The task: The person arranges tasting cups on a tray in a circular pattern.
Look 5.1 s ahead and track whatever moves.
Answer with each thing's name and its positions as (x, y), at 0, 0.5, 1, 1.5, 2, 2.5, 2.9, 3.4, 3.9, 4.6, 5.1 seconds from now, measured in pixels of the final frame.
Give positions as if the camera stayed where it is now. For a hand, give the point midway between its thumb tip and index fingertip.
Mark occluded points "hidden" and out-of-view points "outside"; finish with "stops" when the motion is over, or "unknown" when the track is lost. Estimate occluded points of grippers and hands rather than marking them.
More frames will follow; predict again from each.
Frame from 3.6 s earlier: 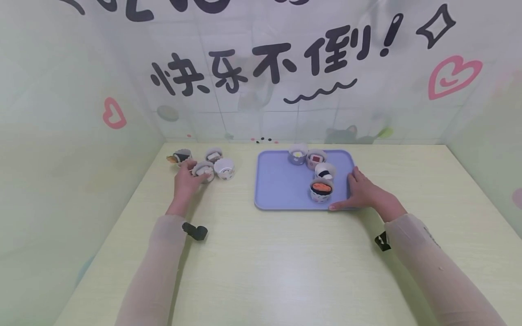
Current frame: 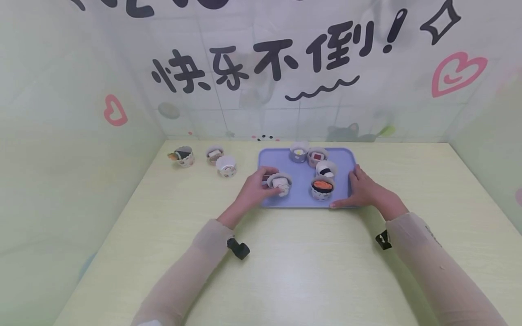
tasting cup with white sushi piece: (280, 185) (287, 188) (293, 190) (296, 192) stops
left hand: (272, 180) (281, 184) (287, 185) (289, 187) (292, 188) (293, 189) (293, 189) (291, 189) (287, 188) (279, 184) (271, 181)

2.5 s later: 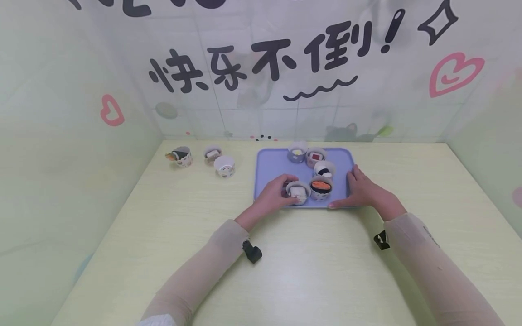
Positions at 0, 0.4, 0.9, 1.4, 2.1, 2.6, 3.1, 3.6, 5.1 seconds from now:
left hand: (291, 189) (291, 189) (289, 189) (286, 188) (277, 185) (269, 181) (259, 176) (249, 172) (214, 159)

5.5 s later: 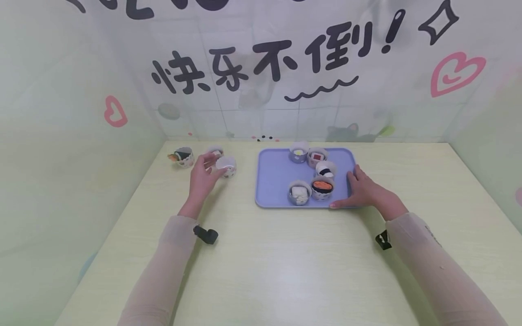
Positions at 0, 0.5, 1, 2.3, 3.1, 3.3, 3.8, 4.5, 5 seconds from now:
white patterned tasting cup: (226, 167) (226, 167) (226, 166) (238, 166) (253, 169) (257, 170) (265, 174) (275, 178) (279, 180)
left hand: (213, 161) (214, 164) (215, 165) (227, 163) (243, 166) (246, 167) (255, 170) (265, 175) (269, 178)

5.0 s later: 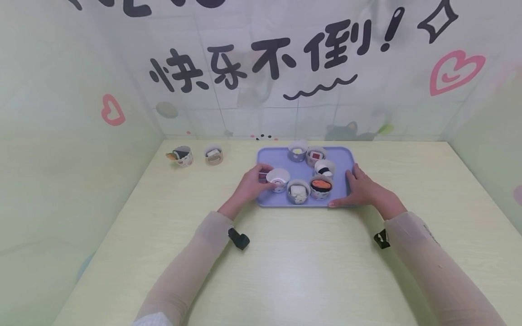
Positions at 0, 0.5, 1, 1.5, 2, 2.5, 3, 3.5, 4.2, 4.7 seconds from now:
left hand: (267, 177) (268, 178) (269, 178) (269, 178) (267, 178) (264, 176) (259, 173) (252, 172) (241, 171) (227, 164)

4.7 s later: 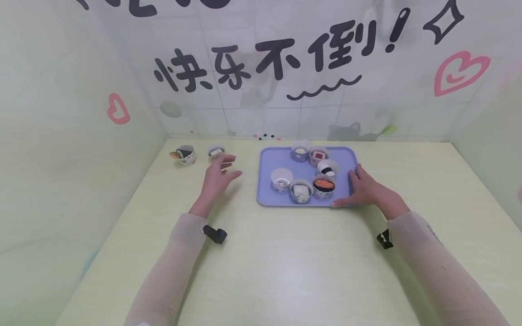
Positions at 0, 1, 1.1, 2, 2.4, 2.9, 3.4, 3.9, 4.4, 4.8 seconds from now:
tasting cup with dark-edged white sushi: (217, 153) (217, 153) (216, 154) (217, 153) (221, 154) (228, 155) (234, 154) (242, 153) (252, 155) (260, 157)
left hand: (231, 164) (207, 150) (207, 150) (209, 152) (213, 153) (220, 152) (227, 152) (234, 151) (245, 153) (252, 155)

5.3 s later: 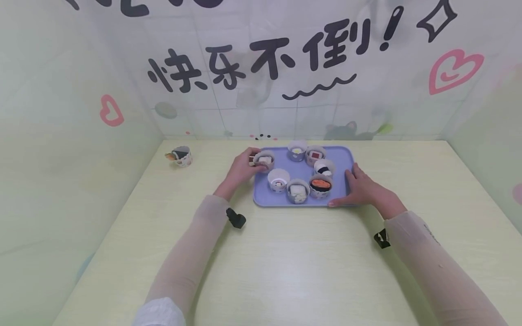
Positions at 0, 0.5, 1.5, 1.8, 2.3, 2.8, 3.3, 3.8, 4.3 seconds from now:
left hand: (256, 159) (261, 163) (261, 164) (259, 163) (252, 162) (241, 157) (219, 146) (190, 141) (172, 143)

